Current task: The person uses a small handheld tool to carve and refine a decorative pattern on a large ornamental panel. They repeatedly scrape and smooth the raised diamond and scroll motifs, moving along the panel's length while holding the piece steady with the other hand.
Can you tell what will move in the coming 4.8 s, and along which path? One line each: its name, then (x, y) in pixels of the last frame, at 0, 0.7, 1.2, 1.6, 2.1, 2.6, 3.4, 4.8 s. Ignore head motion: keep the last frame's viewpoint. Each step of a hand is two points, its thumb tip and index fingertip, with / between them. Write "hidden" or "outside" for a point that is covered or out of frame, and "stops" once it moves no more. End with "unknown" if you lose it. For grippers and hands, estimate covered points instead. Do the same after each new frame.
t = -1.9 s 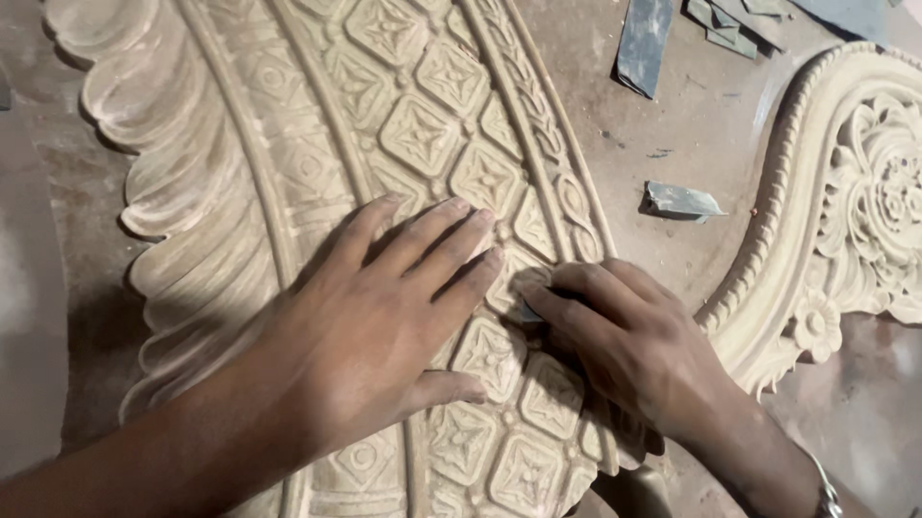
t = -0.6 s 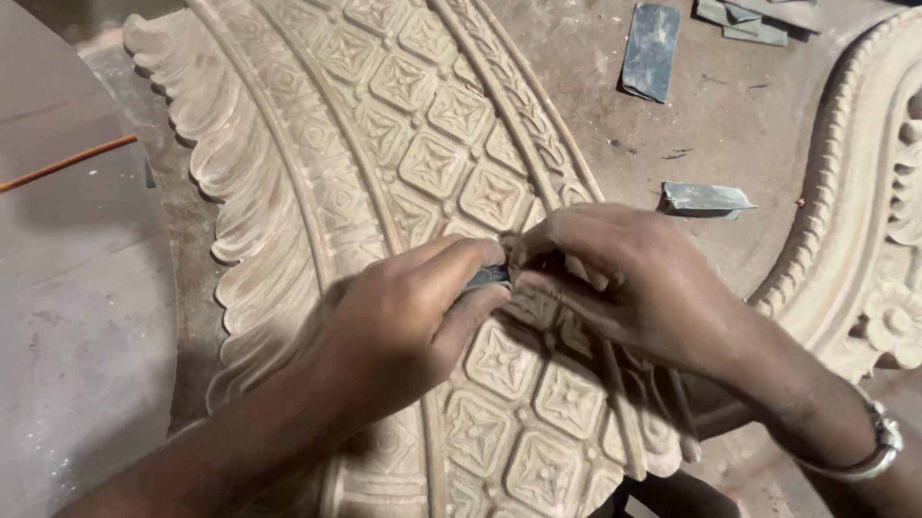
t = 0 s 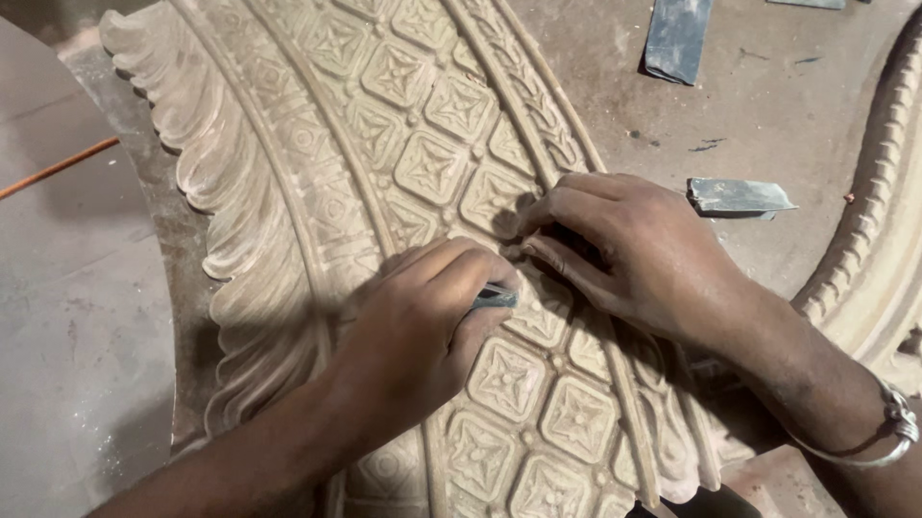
small folded gray sandpaper piece: (494, 298) (490, 327) (511, 305) (532, 309) hidden hidden hidden (466, 289)
left hand: (506, 308)/(505, 285) (500, 318)/(511, 316) (484, 324)/(504, 293) (484, 315)/(501, 320) (495, 323)/(507, 300) (450, 329)/(461, 341) (436, 349)/(457, 348) (410, 232)/(423, 203)
right hand: (541, 254)/(534, 235) (538, 301)/(522, 293) (563, 240)/(540, 223) (541, 253)/(523, 231) (530, 254)/(514, 233) (553, 261)/(535, 237) (557, 270)/(540, 242) (505, 364)/(469, 306)

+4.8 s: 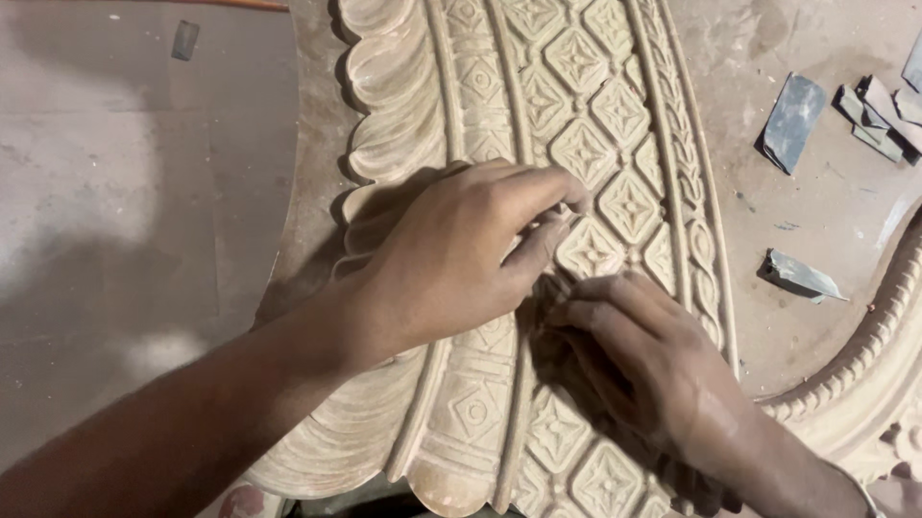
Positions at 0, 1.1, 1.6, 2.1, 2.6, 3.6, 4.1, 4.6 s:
small folded gray sandpaper piece: (559, 292) hidden (558, 295) (572, 265) (589, 230) (622, 238) (598, 258) (591, 265)
left hand: (561, 226)/(581, 205) (565, 231)/(581, 216) (565, 240)/(581, 222) (566, 229)/(584, 212) (587, 237)/(587, 217) (590, 237)/(602, 240) (571, 249)/(576, 225) (578, 267)/(582, 240)
right hand: (572, 368)/(565, 307) (576, 358)/(563, 311) (573, 348)/(574, 301) (565, 328)/(571, 277) (588, 267)/(596, 233) (634, 277)/(632, 252) (616, 285)/(604, 251) (607, 300)/(598, 255)

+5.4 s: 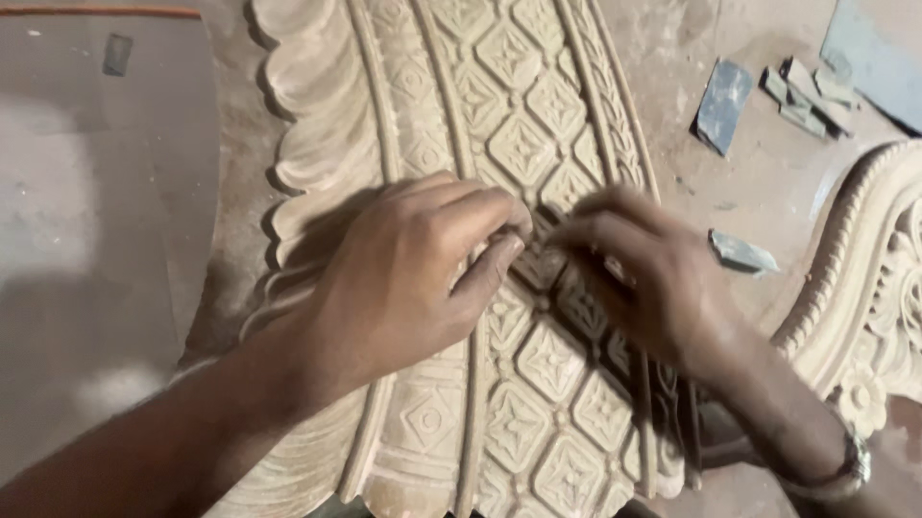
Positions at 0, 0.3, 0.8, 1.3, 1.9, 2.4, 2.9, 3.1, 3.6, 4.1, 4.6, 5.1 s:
small folded gray sandpaper piece: hidden hidden (543, 241) (548, 228) (554, 212) (547, 219) (540, 225) hidden hidden hidden (518, 189) (516, 184)
left hand: (515, 244)/(519, 228) (516, 249)/(519, 229) (517, 252)/(520, 230) (523, 256)/(527, 230) (525, 247)/(528, 222) (523, 250)/(530, 225) (511, 240)/(517, 220) (505, 230)/(513, 215) (473, 189)/(491, 174) (481, 185)/(493, 170) (485, 180)/(494, 162) (488, 187)/(497, 171)
right hand: (559, 252)/(553, 234) (570, 257)/(557, 230) (573, 276)/(563, 245) (553, 256)/(552, 225) (557, 234)/(555, 205) (542, 271)/(539, 231) (562, 235)/(556, 214) (565, 268)/(559, 240) (511, 216)/(505, 183) (499, 235)/(499, 203) (518, 207)/(514, 180) (532, 188)/(525, 171)

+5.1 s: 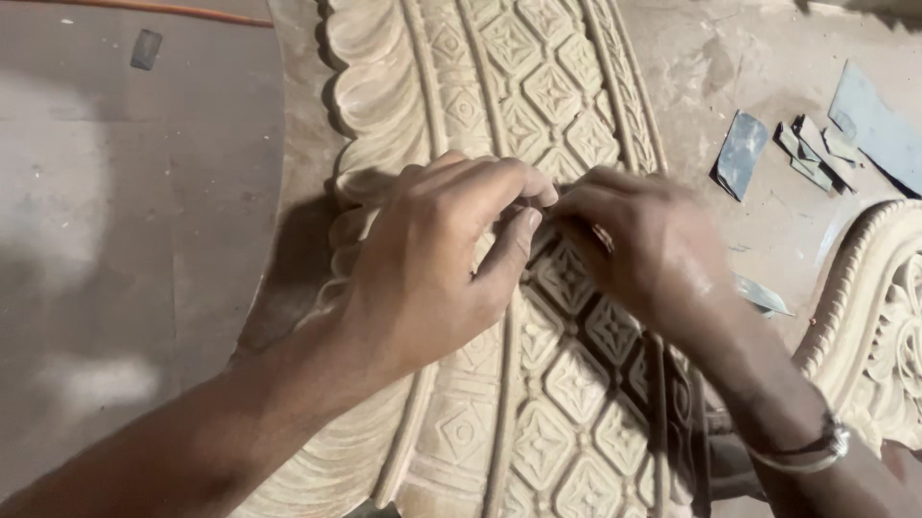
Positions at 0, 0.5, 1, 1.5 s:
small folded gray sandpaper piece: (547, 213) (563, 204) (579, 194) (565, 211)
right hand: (563, 218)/(557, 202) (538, 216)/(541, 197) (548, 194)/(557, 181) (563, 214)/(574, 198)

